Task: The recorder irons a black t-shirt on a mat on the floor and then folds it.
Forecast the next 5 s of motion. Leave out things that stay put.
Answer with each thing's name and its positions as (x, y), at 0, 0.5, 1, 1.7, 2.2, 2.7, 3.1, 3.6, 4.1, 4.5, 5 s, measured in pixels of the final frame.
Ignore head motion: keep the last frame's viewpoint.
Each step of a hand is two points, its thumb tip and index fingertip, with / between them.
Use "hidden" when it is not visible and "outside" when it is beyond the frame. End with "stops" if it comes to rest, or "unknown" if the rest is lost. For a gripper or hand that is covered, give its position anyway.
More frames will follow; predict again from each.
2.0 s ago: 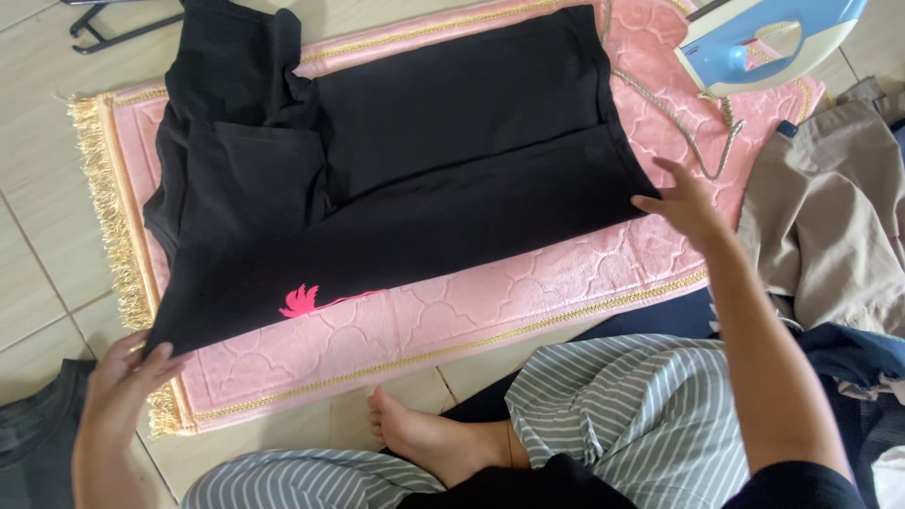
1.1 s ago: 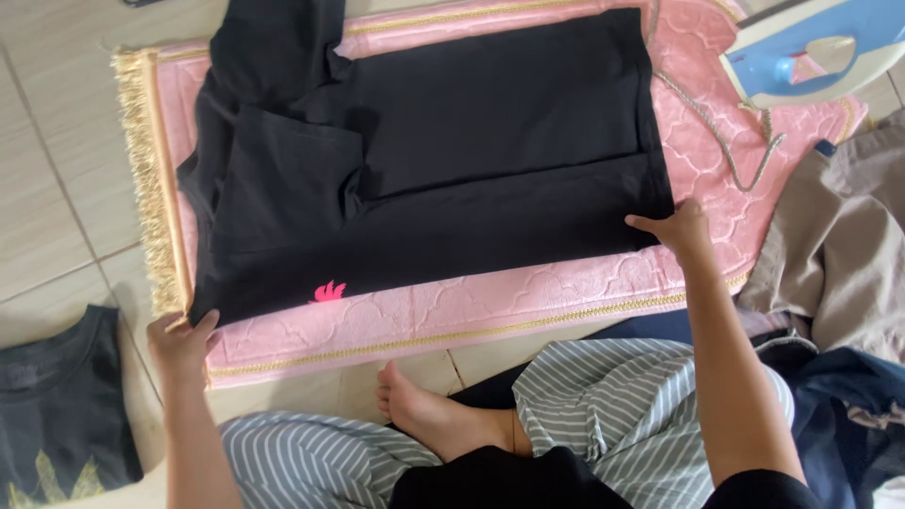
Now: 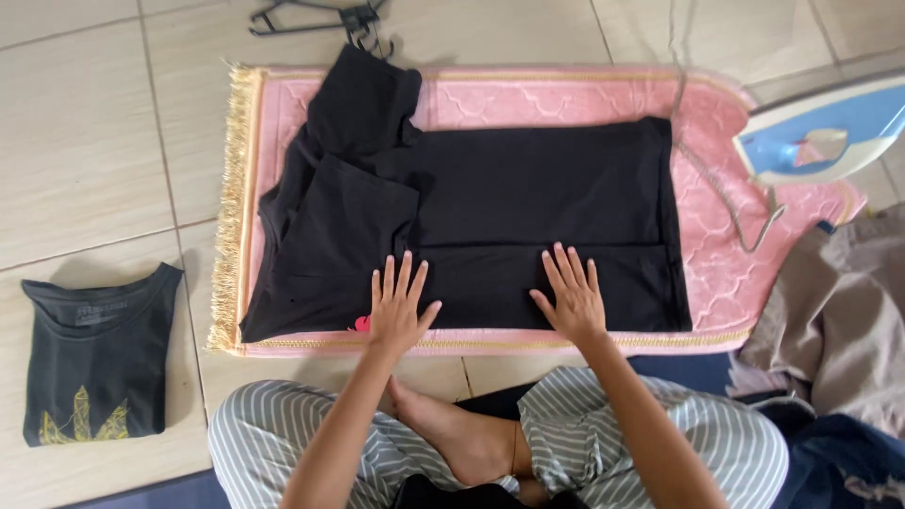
left hand: (440, 304)/(424, 263) (442, 300)/(425, 254) (341, 192)/(317, 172) (272, 244)/(286, 258) (298, 254)/(270, 249) (298, 230)/(271, 222) (300, 259)/(269, 244) (299, 291)/(275, 259) (308, 233)/(285, 220) (294, 221)/(293, 222) (287, 276)/(268, 255)
right hand: (532, 295)/(550, 253) (524, 287)/(536, 245) (435, 218)/(446, 192) (389, 276)/(381, 269) (375, 296)/(380, 278) (388, 273)/(411, 232) (386, 274)/(408, 240) (376, 295)/(396, 245) (383, 268)/(390, 245) (390, 268)/(402, 242) (380, 288)/(409, 240)

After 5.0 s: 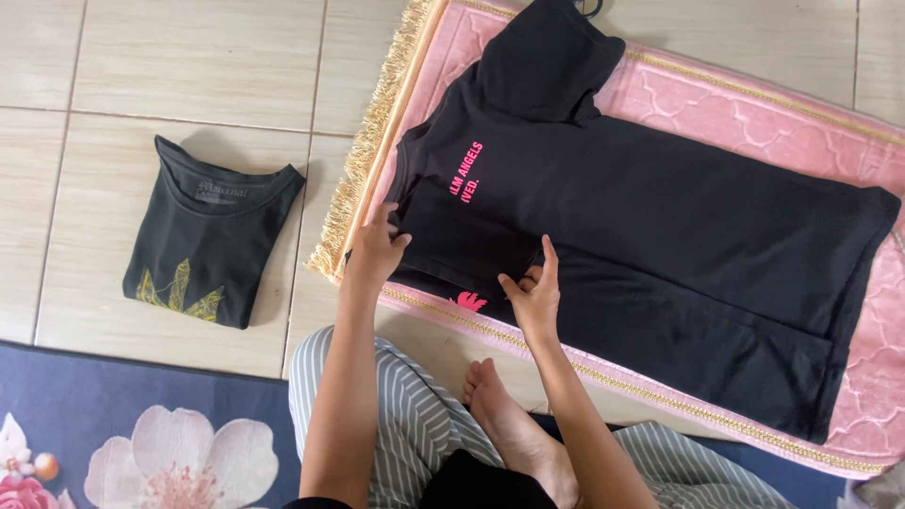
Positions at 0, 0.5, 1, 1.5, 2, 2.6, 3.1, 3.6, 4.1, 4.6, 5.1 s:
black t-shirt with pink print: (611, 243) (613, 245) (615, 242) (611, 255) (617, 262) (590, 250) (625, 261) (622, 257) (608, 258) stops
left hand: (408, 234)/(394, 205) (416, 166)/(395, 140) (394, 146)/(380, 136) (369, 269)/(344, 256) (364, 268)/(347, 245) (403, 176)/(392, 145) (420, 157)/(415, 151) (411, 147)/(398, 147) (426, 133)/(419, 123) (427, 138)/(424, 131) (437, 127)/(430, 119)
right hand: (502, 278)/(550, 237) (498, 271)/(520, 233) (499, 272)/(521, 237) (500, 279)/(523, 241) (426, 336)/(421, 292) (596, 254)/(628, 212) (666, 265)/(699, 233) (663, 261)/(698, 230) (474, 203)/(493, 158) stops

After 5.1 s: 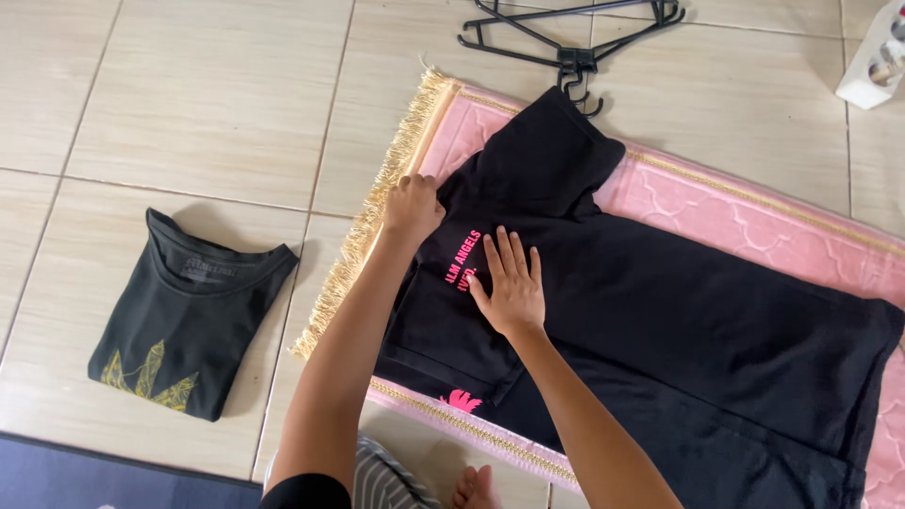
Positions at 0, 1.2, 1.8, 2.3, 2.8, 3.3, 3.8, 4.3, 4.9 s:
black t-shirt with pink print: (608, 342) (613, 335) (597, 326) (597, 324) (609, 346) (620, 348) (612, 404) (606, 395) (601, 403)
left hand: (433, 203)/(427, 195) (476, 148)/(465, 147) (477, 141)/(468, 141) (475, 142)/(465, 144) (504, 136)/(481, 122) (456, 148)/(443, 151) (403, 345)/(377, 325) (421, 296)/(405, 281) (407, 276)/(391, 275)
right hand: (470, 278)/(489, 235) (582, 250)/(591, 240) (644, 186)/(696, 136) (649, 199)/(662, 185) (757, 303)/(783, 274) (869, 379)/(878, 374) (631, 428)/(648, 396) (525, 328)/(541, 307) (497, 371)/(528, 337)

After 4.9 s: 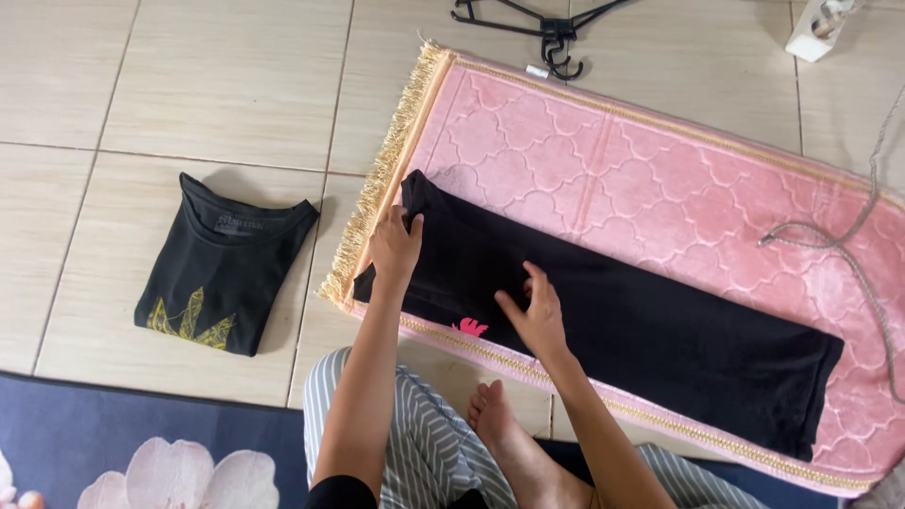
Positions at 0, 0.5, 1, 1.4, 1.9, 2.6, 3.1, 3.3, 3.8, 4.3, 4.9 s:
left hand: (419, 215)/(404, 215) (414, 228)/(390, 211) (426, 175)/(401, 161) (420, 162)/(416, 167) (432, 229)/(419, 221) (441, 225)/(422, 202) (437, 241)/(429, 215) (479, 261)/(476, 232) (539, 320)/(556, 313) (531, 335)/(559, 319) (564, 345)/(561, 326)
right hand: (503, 293)/(529, 261) (523, 295)/(515, 272) (559, 238)/(571, 222) (567, 230)/(577, 234) (505, 254)/(529, 239) (510, 263)/(525, 256) (518, 269)/(542, 250) (581, 315)/(598, 290) (800, 407)/(794, 383) (827, 427)/(822, 389) (795, 431)/(812, 377)

